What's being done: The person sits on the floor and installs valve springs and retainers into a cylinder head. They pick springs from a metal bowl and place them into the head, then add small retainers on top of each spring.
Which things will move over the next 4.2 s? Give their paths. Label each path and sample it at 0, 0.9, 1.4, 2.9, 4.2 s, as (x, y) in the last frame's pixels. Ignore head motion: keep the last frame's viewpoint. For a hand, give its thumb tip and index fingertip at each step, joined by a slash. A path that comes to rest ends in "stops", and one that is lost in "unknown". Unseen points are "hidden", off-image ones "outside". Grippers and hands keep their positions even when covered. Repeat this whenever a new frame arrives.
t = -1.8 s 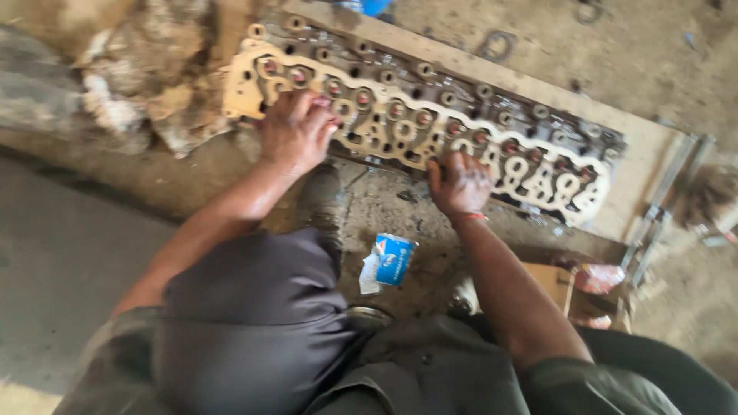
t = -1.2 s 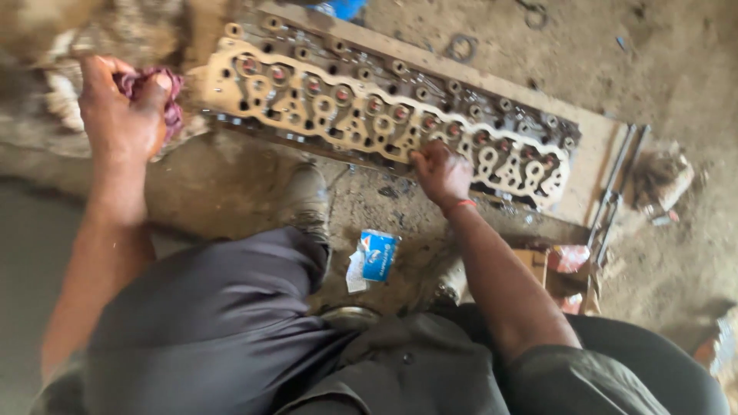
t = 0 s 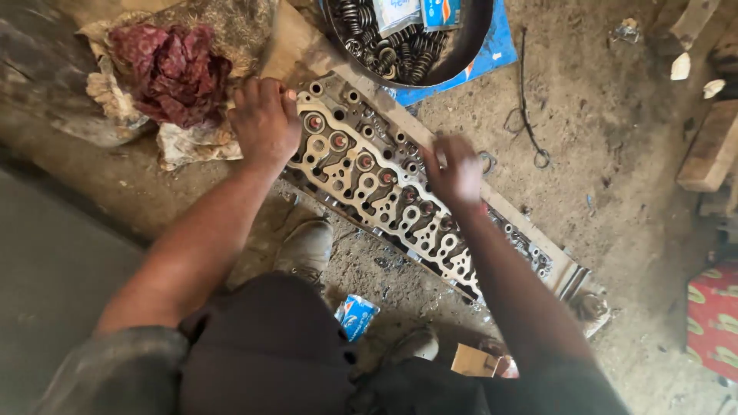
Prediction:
metal bowl of springs: (406, 29) (480, 96) (492, 101) stops
blue and clear parts packets: (417, 12) (417, 12) (495, 96) (552, 91) (552, 91)
steel valve spring: hidden hidden hidden (457, 104) (324, 125)
left hand: (289, 95)/(275, 92) (285, 103)/(270, 102) (288, 105)/(272, 109) (293, 101)/(277, 106) (310, 109)/(291, 102)
right hand: (423, 148)/(435, 148) (472, 165)/(480, 159) (482, 108)/(499, 99) (449, 103)/(455, 93) (446, 93)/(460, 78)

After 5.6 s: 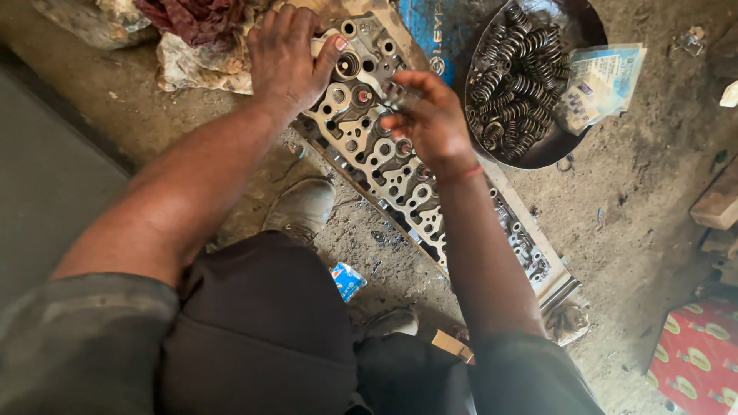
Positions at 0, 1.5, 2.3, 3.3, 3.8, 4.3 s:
steel valve spring: (392, 101) (368, 101) stops
steel valve spring: hidden (487, 111) (392, 133) stops
steel valve spring: hidden hidden (506, 117) (410, 157) stops
steel valve spring: hidden hidden hidden (530, 51) (473, 163) (423, 188)
left hand: (339, 38)/(311, 33) (326, 48)/(305, 32) (337, 45)/(314, 26) (328, 51)/(308, 42) unknown
right hand: (402, 94)/(395, 74) (477, 105)/(489, 95) (490, 122)/(534, 89) (529, 74)/(549, 17) (491, 160)/(473, 146) (491, 156)/(479, 145)

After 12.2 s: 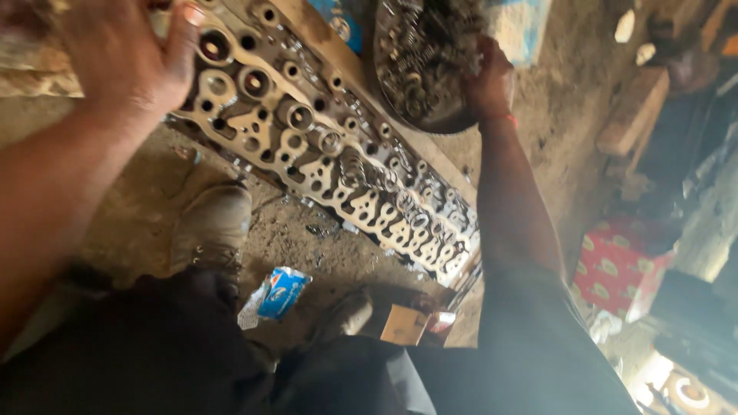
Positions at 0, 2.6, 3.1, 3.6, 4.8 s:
steel valve spring: hidden (464, 83) (483, 94) (519, 181) (612, 348)
left hand: (181, 18)/outside (164, 39)/(142, 9) (163, 33)/(143, 18) unknown
right hand: (466, 66)/(480, 39) (460, 78)/(478, 61) (487, 63)/(486, 69) (511, 160)/(516, 157) (632, 373)/(632, 348)

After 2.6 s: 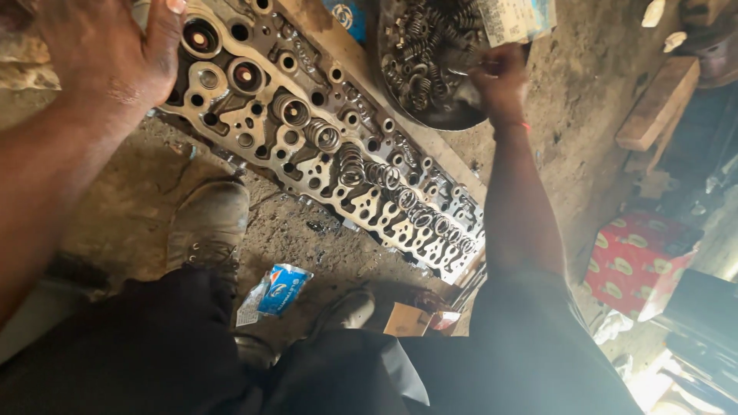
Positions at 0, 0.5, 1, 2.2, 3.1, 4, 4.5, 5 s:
steel valve spring: (475, 71) (495, 84) (530, 176) (643, 399) (625, 319) (467, 228) hidden hidden
right hand: (470, 66)/(490, 48) (500, 50)/(498, 56) (523, 155)/(529, 151) (647, 389)/(647, 363) (605, 300)/(588, 267) (458, 231)/(482, 213) (462, 226)/(469, 202) (457, 229)/(456, 207)

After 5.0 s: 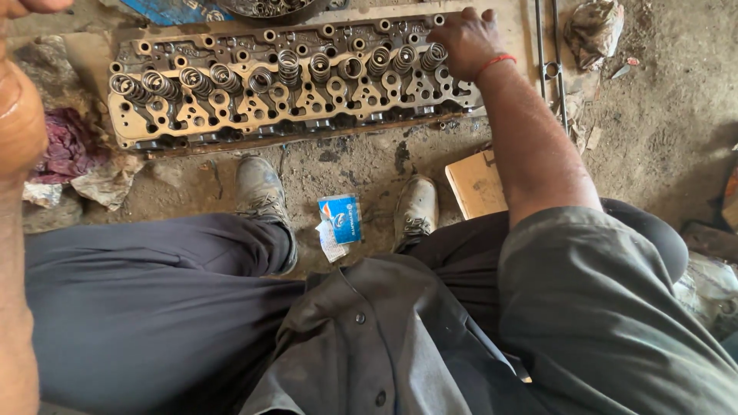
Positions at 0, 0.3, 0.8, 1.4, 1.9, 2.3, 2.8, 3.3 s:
steel valve spring: (434, 55) (437, 47) outside outside outside (430, 51) (432, 57) hidden
left hand: (37, 40)/(88, 41) (44, 39)/(93, 39) (244, 20)/outside outside outside outside (240, 4)/outside (245, 11)/(218, 18)
right hand: (451, 56)/(429, 40) (447, 44)/(435, 28) outside outside outside (428, 55)/(425, 35) (443, 54)/(428, 35) (410, 55)/(395, 43)

